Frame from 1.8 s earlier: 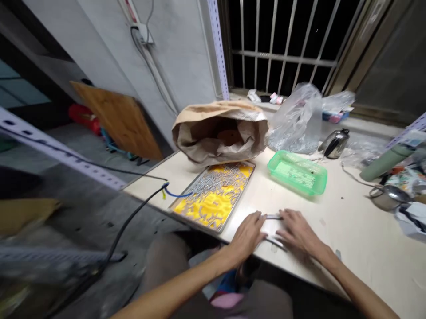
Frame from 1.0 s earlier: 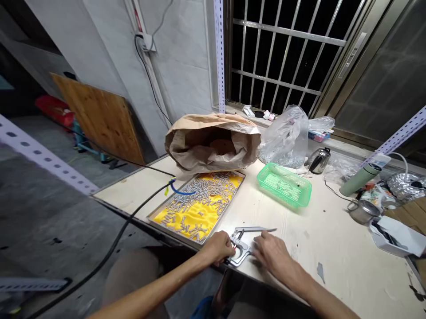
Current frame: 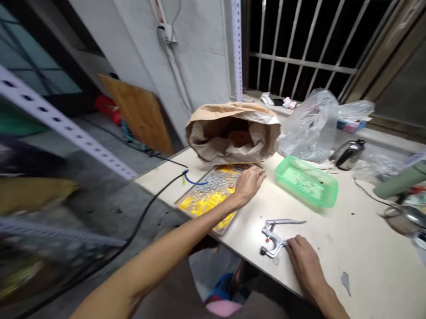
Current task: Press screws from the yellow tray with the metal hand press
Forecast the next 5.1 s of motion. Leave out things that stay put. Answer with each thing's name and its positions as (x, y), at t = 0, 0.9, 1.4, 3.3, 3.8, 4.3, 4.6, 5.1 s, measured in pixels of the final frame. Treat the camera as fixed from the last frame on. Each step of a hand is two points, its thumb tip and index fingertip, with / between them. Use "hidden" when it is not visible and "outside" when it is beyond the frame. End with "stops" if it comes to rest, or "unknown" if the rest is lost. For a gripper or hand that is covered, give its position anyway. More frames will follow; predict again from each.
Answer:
metal hand press: (276, 239) (276, 239) (276, 239) (271, 236) (273, 240) (275, 241) (275, 240) (294, 242)
small silver screw: hidden hidden (224, 201) hidden (264, 240) (264, 244) (263, 239) (262, 242)
left hand: (261, 176)/(263, 173) (224, 192)/(225, 195) (229, 202)/(228, 206) (249, 226)/(245, 233) (262, 240)/(261, 246) (261, 245)/(260, 251) (260, 239)/(259, 248) (256, 249)/(261, 254)
right hand: (287, 244)/(287, 250) (284, 243)/(284, 246) (222, 201)/(225, 200) (276, 247)/(276, 236) (294, 251)/(291, 255) (298, 252)/(293, 258) (297, 250)/(291, 253) (315, 257)/(311, 254)

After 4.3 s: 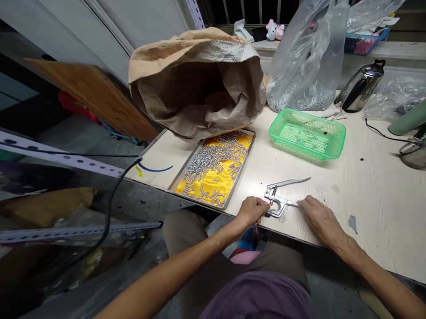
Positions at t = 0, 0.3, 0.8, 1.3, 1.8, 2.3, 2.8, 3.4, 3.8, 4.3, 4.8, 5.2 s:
metal hand press: (280, 200) (281, 200) (300, 199) (279, 202) (279, 202) (275, 201) (272, 201) (273, 202) (272, 203) (282, 202) (282, 200) (268, 201)
small silver screw: (270, 205) (268, 201) (268, 204) (268, 207) (268, 207) (265, 206) (263, 206) (262, 208) (261, 210) hidden hidden hidden
left hand: (267, 206)/(267, 212) (265, 201)/(265, 210) (263, 210)/(269, 214) (265, 207)/(265, 210) (265, 211)/(266, 213) (262, 209)/(263, 213) (258, 211)/(260, 216) (258, 213)/(258, 218) (259, 210)/(257, 217) (280, 208)/(283, 191) (280, 204)/(281, 194) (284, 217)/(290, 209)
right hand: (305, 207)/(301, 212) (303, 205)/(298, 208) (323, 209)/(319, 206) (302, 208)/(297, 210) (306, 209)/(299, 214) (305, 206)/(296, 208) (300, 206)/(292, 208) (288, 209)/(281, 180) (288, 208)/(287, 191) (287, 211)/(287, 194) (287, 206)/(287, 194) (291, 181)/(291, 183)

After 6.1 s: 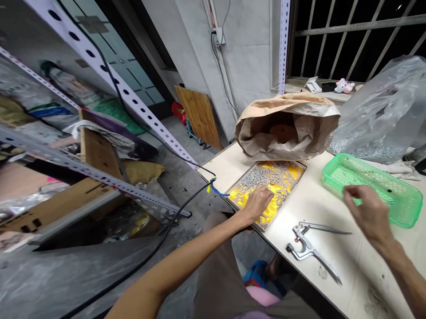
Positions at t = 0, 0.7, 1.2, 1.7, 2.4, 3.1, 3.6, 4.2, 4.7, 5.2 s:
metal hand press: (308, 245) (308, 243) (308, 244) (309, 244) (308, 244) (306, 245) (305, 246) (314, 248) (317, 246) (301, 239)
small silver screw: hidden hidden hidden (289, 232) (292, 238) (290, 245) (290, 248) hidden hidden hidden
left hand: (271, 194)/(271, 198) (272, 195)/(275, 196) (276, 198)/(277, 203) (285, 234)/(287, 238) (289, 236)/(290, 240) (294, 251)/(289, 251) (294, 251)/(289, 251) (309, 257)/(316, 232) (313, 250)/(309, 243) (327, 281)/(332, 269)
right hand: (343, 192)/(342, 190) (316, 255)/(314, 255) (318, 253)/(315, 259) (316, 254)/(315, 259) (318, 255)/(313, 258) (316, 258)/(309, 256) (312, 261)/(315, 222) (316, 261)/(316, 232) (319, 252)/(319, 251) (335, 232)/(330, 232)

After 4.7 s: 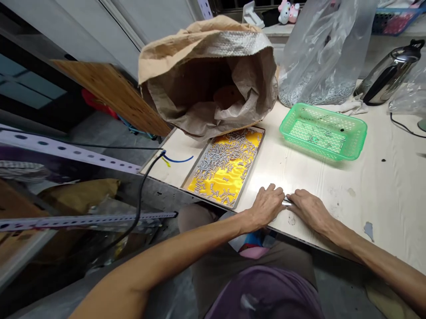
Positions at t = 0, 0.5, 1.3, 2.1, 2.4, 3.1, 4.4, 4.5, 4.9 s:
metal hand press: (285, 201) (270, 201) (270, 200) (271, 199) (271, 198) (270, 199) (271, 203) stops
small silver screw: hidden hidden hidden (260, 198) (262, 199) (260, 204) (261, 209) stops
left hand: (284, 205)/(280, 201) (296, 225)/(300, 214) (237, 184)/(241, 186) (257, 197)/(259, 199) (260, 199)/(261, 203) (258, 205)/(258, 208) (260, 213)/(259, 215) stops
right hand: (289, 205)/(289, 204) (299, 184)/(296, 185) (272, 154)/(267, 154) (280, 202)/(282, 205) (281, 202)/(281, 205) (282, 206)/(280, 207) (285, 207)/(279, 209) (284, 207)/(278, 209) (283, 211)/(277, 177)

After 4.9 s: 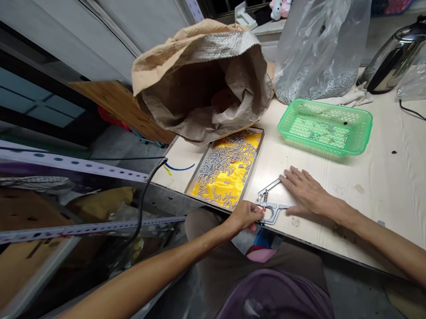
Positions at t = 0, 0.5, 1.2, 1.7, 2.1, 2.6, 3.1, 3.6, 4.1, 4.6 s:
metal hand press: (274, 205) (275, 204) (288, 206) (289, 202) (273, 197) (272, 196) (267, 206) stops
small silver screw: hidden hidden hidden hidden hidden hidden hidden (236, 176) (230, 183) (225, 179)
left hand: (262, 216)/(261, 219) (262, 214)/(262, 218) (285, 213)/(289, 192) (289, 208)/(290, 195) (304, 233)/(307, 216) (250, 207)/(253, 208) (244, 174)/(246, 176) (240, 177)/(240, 181) (235, 185)/(233, 189) (229, 177)/(228, 182)
right hand: (287, 213)/(279, 178) (288, 211)/(285, 188) (294, 214)/(294, 195) (295, 208)/(295, 197) (298, 178)/(298, 179) (253, 202)/(254, 205) (320, 127)/(318, 124) (233, 173)/(234, 177) (221, 182)/(231, 184) (239, 182)/(236, 180)

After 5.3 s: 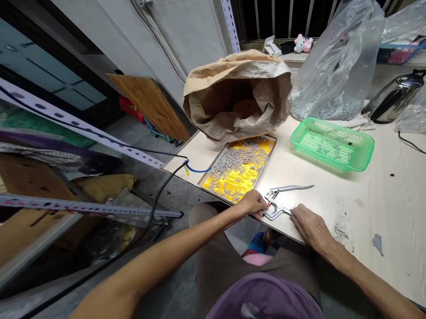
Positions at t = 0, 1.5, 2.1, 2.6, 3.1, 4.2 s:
metal hand press: (278, 205) (289, 208) (289, 203) (277, 203) (284, 205) hidden
left hand: (267, 207)/(266, 210) (285, 217)/(291, 195) (290, 211)/(292, 197) (304, 236)/(305, 221) (240, 204)/(245, 201) (207, 186)/(207, 174)
right hand: (292, 215)/(291, 218) (294, 219)/(293, 198) (295, 213)/(297, 199) (291, 188)/(286, 186) (274, 205)/(276, 210) (230, 188)/(230, 190)

